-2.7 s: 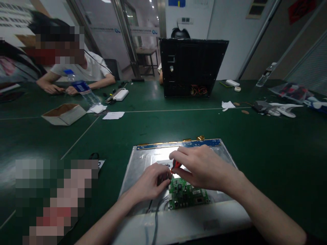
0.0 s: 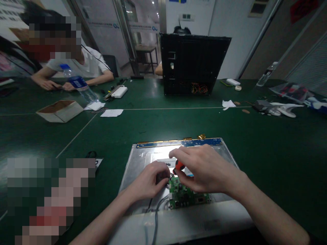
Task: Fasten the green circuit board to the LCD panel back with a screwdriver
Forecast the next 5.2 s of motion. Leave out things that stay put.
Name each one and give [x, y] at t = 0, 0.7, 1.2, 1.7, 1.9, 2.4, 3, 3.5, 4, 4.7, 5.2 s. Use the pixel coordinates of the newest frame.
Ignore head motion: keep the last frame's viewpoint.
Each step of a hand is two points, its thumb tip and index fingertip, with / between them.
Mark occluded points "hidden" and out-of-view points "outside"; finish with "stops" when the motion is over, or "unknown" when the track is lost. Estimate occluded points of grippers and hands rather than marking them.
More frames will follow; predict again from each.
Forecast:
right hand: [179, 171]/[173, 163] [173, 179]/[171, 166] [175, 176]/[171, 168] [176, 176]/[167, 165] [171, 177]/[161, 160] [177, 175]/[165, 160] [175, 175]/[169, 162] [177, 175]/[173, 167] [178, 174]/[171, 165] stops

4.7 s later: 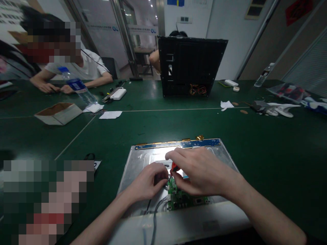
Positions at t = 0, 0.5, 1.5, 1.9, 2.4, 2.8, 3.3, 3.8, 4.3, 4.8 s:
right hand: [175, 174]/[171, 167] [174, 173]/[171, 167] [174, 177]/[170, 169] [174, 177]/[169, 169] [168, 179]/[168, 167] [168, 180]/[169, 169] [170, 176]/[170, 168] [173, 176]/[171, 169] [174, 177]/[171, 169] [171, 179]/[171, 169]

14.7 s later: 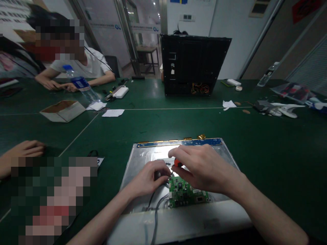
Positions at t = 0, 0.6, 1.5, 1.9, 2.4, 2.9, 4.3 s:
red and black screwdriver: [178, 163] [186, 156] [191, 171] [187, 174] [186, 175] [184, 185] [184, 194]
left hand: [169, 178]/[169, 179] [165, 164]/[167, 165] [169, 205]/[172, 206] [169, 208]/[174, 210] [170, 210]/[173, 209] stops
right hand: [175, 167]/[173, 163] [182, 159]/[178, 152] [188, 178]/[183, 168] [185, 179]/[179, 172] [183, 180]/[177, 173] [181, 191]/[177, 183] [182, 201]/[178, 193]

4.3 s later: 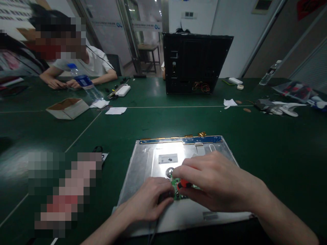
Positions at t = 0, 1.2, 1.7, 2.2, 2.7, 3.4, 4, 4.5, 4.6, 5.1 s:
red and black screwdriver: [184, 184] [175, 192] [173, 196] hidden hidden [176, 195] stops
right hand: [183, 190]/[179, 183] [174, 199]/[170, 191] [183, 205]/[170, 195] [174, 203]/[169, 195] [175, 202]/[170, 194] [177, 201]/[173, 192] [177, 201]/[173, 193] [185, 203]/[175, 195] [181, 200]/[175, 193] [185, 204]/[176, 195]

